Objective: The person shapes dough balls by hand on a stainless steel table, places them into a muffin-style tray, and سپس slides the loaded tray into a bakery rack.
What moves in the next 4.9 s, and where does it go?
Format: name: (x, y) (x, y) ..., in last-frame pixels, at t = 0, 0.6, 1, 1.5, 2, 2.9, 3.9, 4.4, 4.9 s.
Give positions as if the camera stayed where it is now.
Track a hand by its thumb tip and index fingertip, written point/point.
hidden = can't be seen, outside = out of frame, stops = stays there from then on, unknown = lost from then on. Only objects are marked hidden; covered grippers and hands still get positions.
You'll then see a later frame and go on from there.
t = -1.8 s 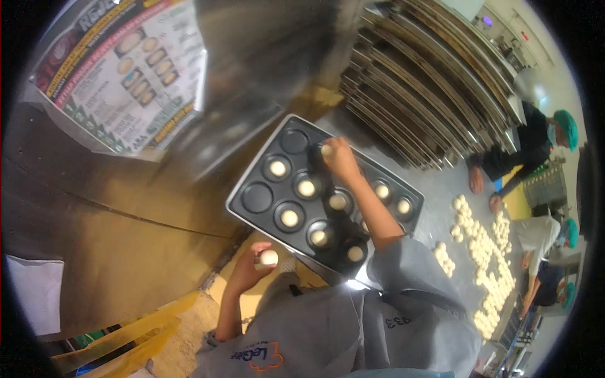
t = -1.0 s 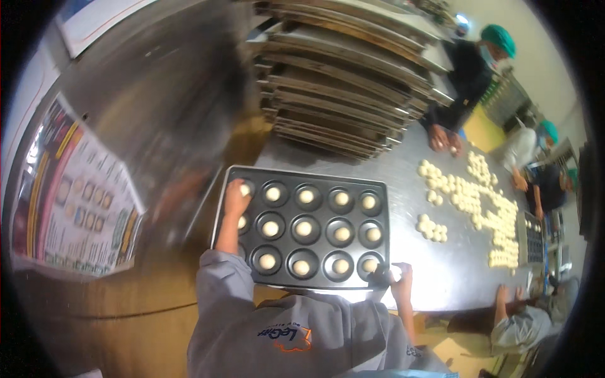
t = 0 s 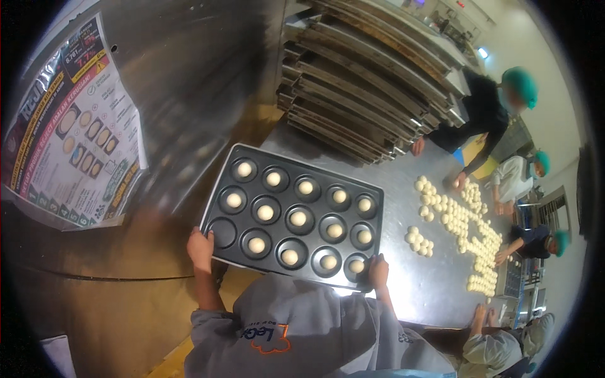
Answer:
dark muffin tray with dough balls: (298, 218) (306, 240) (307, 246) (300, 238) (301, 239) (390, 341) outside outside outside
left hand: (210, 233)/(199, 230) (215, 243)/(210, 244) (227, 222)/(216, 223) (222, 209)/(217, 211) (224, 210)/(215, 212) (408, 267)/(399, 260) outside outside outside
right hand: (373, 256)/(375, 259) (382, 273)/(384, 275) (386, 262)/(385, 269) (383, 259)/(383, 263) (384, 261)/(383, 266) outside outside outside outside

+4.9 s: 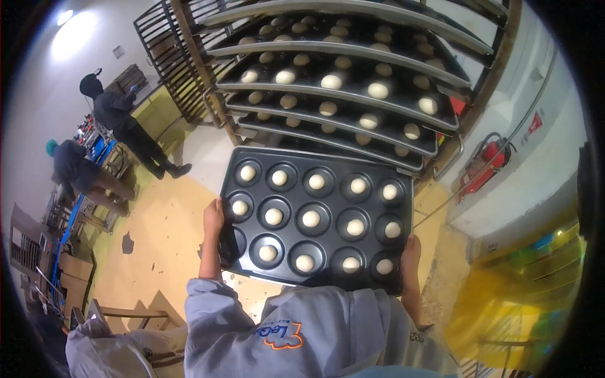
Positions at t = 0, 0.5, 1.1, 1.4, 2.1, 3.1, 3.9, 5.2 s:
dark muffin tray with dough balls: (312, 218) (323, 168) (327, 166) (327, 166) (327, 166) (327, 166) (327, 166) hidden
empty dark muffin tray: hidden hidden hidden (318, 193) (315, 193) (308, 197) (309, 250) (362, 377)
left hand: (219, 197)/(221, 204) (226, 161)/(235, 162) (241, 180)/(242, 185) (242, 226)/(234, 223) (244, 221)/(247, 220) (255, 204)/(260, 211) (235, 236)/(231, 241) (375, 294)/(371, 292)
right hand: (412, 235)/(408, 237) (427, 217)/(416, 207) (398, 223)/(391, 224) (357, 198)/(352, 201) (355, 214)/(353, 214) (339, 258)/(338, 255) (314, 311)/(316, 307) (301, 371)/(301, 365)

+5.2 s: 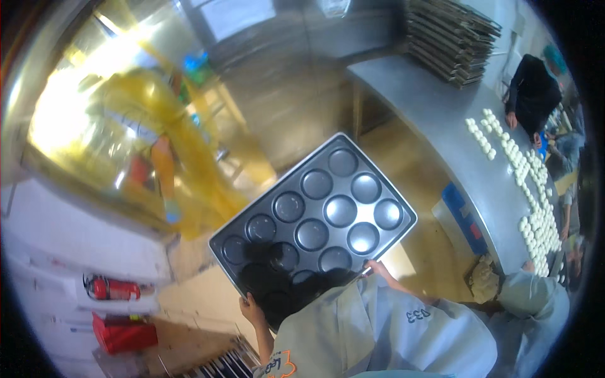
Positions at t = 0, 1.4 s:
empty dark muffin tray: (311, 234) (370, 106)
left hand: (248, 292)/(251, 294) (301, 136)/(303, 147)
right hand: (365, 262)/(361, 265) (405, 125)/(409, 143)

